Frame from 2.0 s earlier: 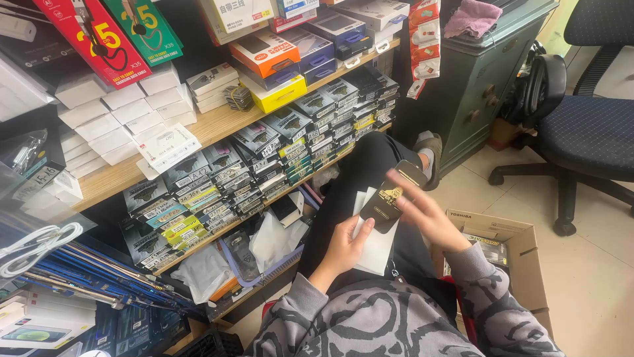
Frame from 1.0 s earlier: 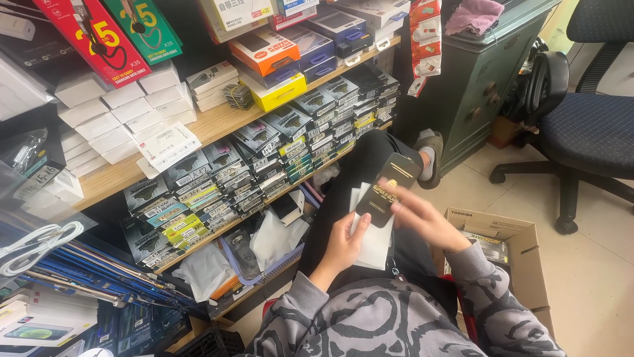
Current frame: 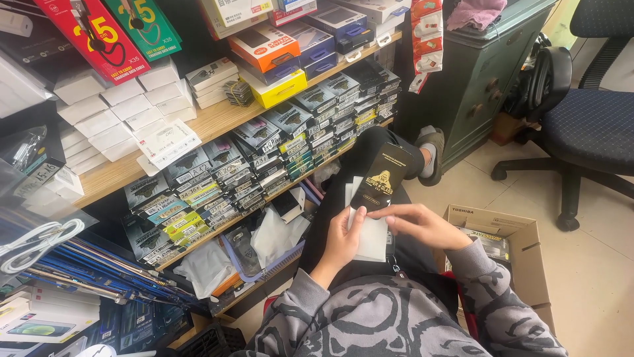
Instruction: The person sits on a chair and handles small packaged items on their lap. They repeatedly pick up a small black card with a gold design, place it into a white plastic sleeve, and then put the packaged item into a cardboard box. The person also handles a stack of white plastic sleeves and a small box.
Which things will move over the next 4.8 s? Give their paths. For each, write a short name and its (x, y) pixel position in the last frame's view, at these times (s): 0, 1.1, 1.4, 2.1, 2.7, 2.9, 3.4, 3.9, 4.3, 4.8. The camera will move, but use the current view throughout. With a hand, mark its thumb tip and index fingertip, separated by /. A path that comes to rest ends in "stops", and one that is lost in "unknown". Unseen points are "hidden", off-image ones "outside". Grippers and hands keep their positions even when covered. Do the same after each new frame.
black card with gold gorilla emblem: (381, 180) (417, 172) (426, 164) (417, 170) (401, 183) (401, 183) (390, 189) hidden hidden hidden
single white plastic sleeve: (371, 233) (377, 226) (381, 228) (380, 228) (381, 229) (382, 229) (379, 227) (383, 224) (466, 197) hidden
stack of white plastic sleeves: (350, 196) (358, 200) (360, 202) (359, 202) (361, 203) (361, 203) (360, 201) (362, 199) (376, 225) (378, 226)
left hand: (363, 208)/(370, 222) (374, 211)/(376, 232) (380, 214)/(381, 229) (378, 214)/(382, 226) (380, 215)/(383, 231) (381, 214)/(382, 232) (377, 213)/(381, 228) (370, 209)/(382, 221) (373, 212)/(390, 214) (376, 214)/(392, 216)
right hand: (385, 216)/(364, 213) (428, 175)/(435, 188) (433, 175)/(435, 159) (423, 183)/(420, 172) (413, 185)/(420, 155) (415, 183)/(421, 152) (407, 188)/(397, 180) (400, 200)/(398, 178) (500, 195)/(508, 188) (470, 275)/(475, 277)

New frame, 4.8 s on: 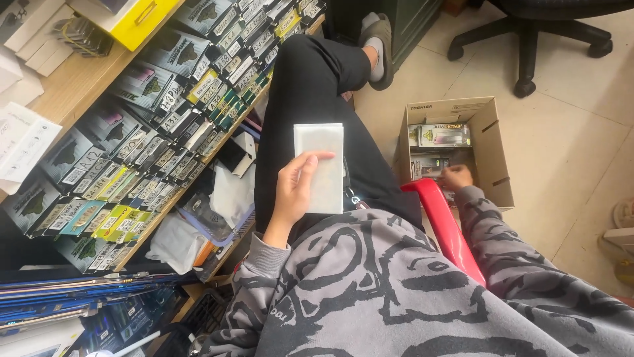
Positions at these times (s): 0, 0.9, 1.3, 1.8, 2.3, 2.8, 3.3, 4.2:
stack of white plastic sleeves: (320, 169) (318, 170) (317, 169) (318, 169) (319, 167) (325, 169) (333, 161) (334, 164)
left hand: (313, 157)/(333, 152) (309, 155)/(331, 152) (307, 155)/(328, 149) (307, 156)/(328, 149) (313, 162)/(314, 138) (324, 168)/(309, 138) (335, 172)/(330, 159) (332, 167)/(331, 166)
right hand: (436, 171)/(441, 171) (400, 187)/(404, 186) (409, 177)/(410, 176) (415, 165)/(413, 165) (406, 117)/(408, 116) (338, 138)/(330, 113) (365, 112)/(357, 118) (408, 81)/(397, 93)

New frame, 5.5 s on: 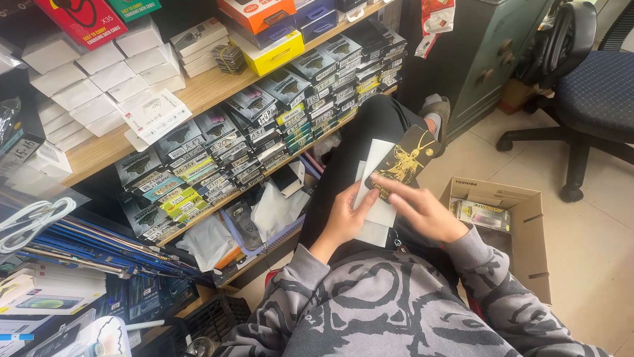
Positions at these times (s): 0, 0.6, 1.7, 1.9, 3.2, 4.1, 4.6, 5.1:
right hand: (399, 188)/(381, 168) (416, 173)/(407, 145) (408, 181)/(399, 148) (431, 167)/(436, 133) (394, 192)/(374, 182) (392, 198)/(380, 173) (392, 200)/(378, 178) (419, 170)/(430, 132)

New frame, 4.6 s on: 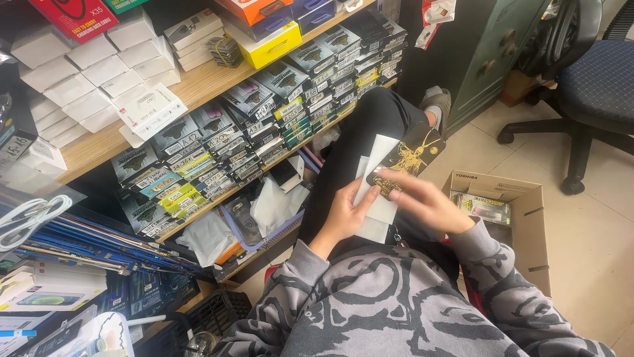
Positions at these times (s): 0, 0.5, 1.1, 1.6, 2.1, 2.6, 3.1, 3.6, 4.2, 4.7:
black card with ornate gold figure: (406, 162) (403, 164) (402, 162) (393, 149) (398, 154) (391, 150) (401, 161) (403, 160) (407, 163) (405, 169)
left hand: (382, 186)/(385, 193) (384, 188)/(385, 198) (381, 187)/(384, 194) (369, 179)/(376, 183) (374, 184)/(379, 190) (366, 179)/(374, 184) (378, 186)/(383, 192) (378, 185)/(382, 192) (381, 187)/(384, 193) (383, 191)/(386, 197)
right hand: (393, 195)/(379, 172) (419, 163)/(431, 125) (418, 166)/(430, 127) (385, 197)/(368, 177) (427, 160)/(439, 122) (389, 199)/(373, 183) (422, 165)/(430, 126) (391, 190)/(371, 179) (392, 191)/(375, 174) (422, 164)/(430, 127)

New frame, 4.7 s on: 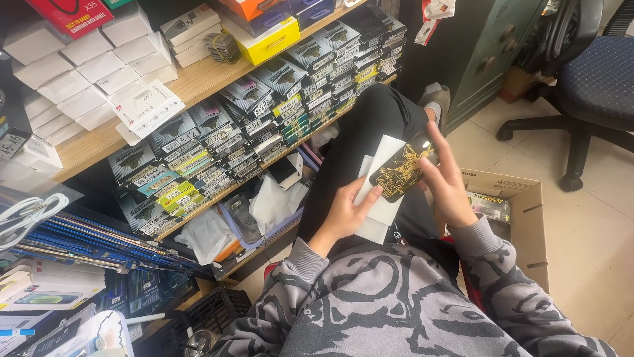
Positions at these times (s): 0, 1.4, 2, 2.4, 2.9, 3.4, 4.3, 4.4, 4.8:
stack of white plastic sleeves: (378, 201) (375, 197) (371, 195) (376, 198) (368, 192) (371, 195) (377, 201) stops
black card with ornate gold figure: (405, 166) (401, 156) (397, 152) (401, 160) (391, 147) (394, 151) (408, 162) stops
left hand: (384, 188)/(387, 195) (379, 181)/(381, 191) (374, 180)/(378, 185) (380, 187)/(384, 193) (366, 177)/(372, 181) (370, 180)/(376, 183) (381, 185)/(383, 190) stops
right hand: (423, 161)/(431, 123) (400, 177)/(392, 143) (388, 198)/(371, 176) (420, 161)/(432, 121) (388, 199)/(371, 183) (406, 177)/(395, 153) (393, 188)/(381, 164) (403, 177)/(399, 147) (399, 185)/(393, 154)

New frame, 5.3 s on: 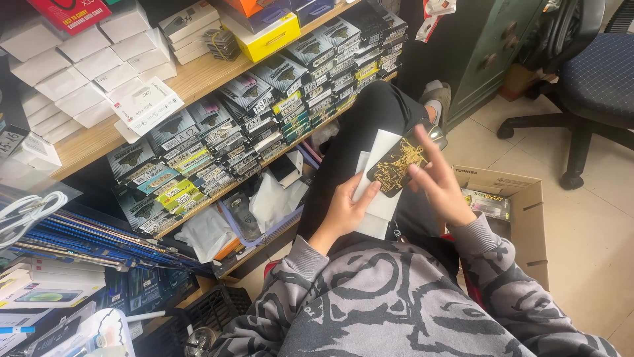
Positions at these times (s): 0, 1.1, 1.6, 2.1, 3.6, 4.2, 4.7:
black card with ornate gold figure: (405, 159) (399, 150) (395, 145) (405, 157) (407, 160) (400, 152) (400, 152)
left hand: (382, 182)/(386, 188) (376, 179)/(379, 184) (370, 174)/(375, 180) (380, 184)/(384, 191) (383, 185)/(386, 190) (378, 179)/(381, 187) (377, 179)/(381, 186)
right hand: (414, 167)/(419, 128) (403, 174)/(391, 145) (393, 189)/(377, 187) (425, 157)/(446, 116) (400, 181)/(395, 150) (385, 200)/(370, 175) (409, 173)/(400, 144)

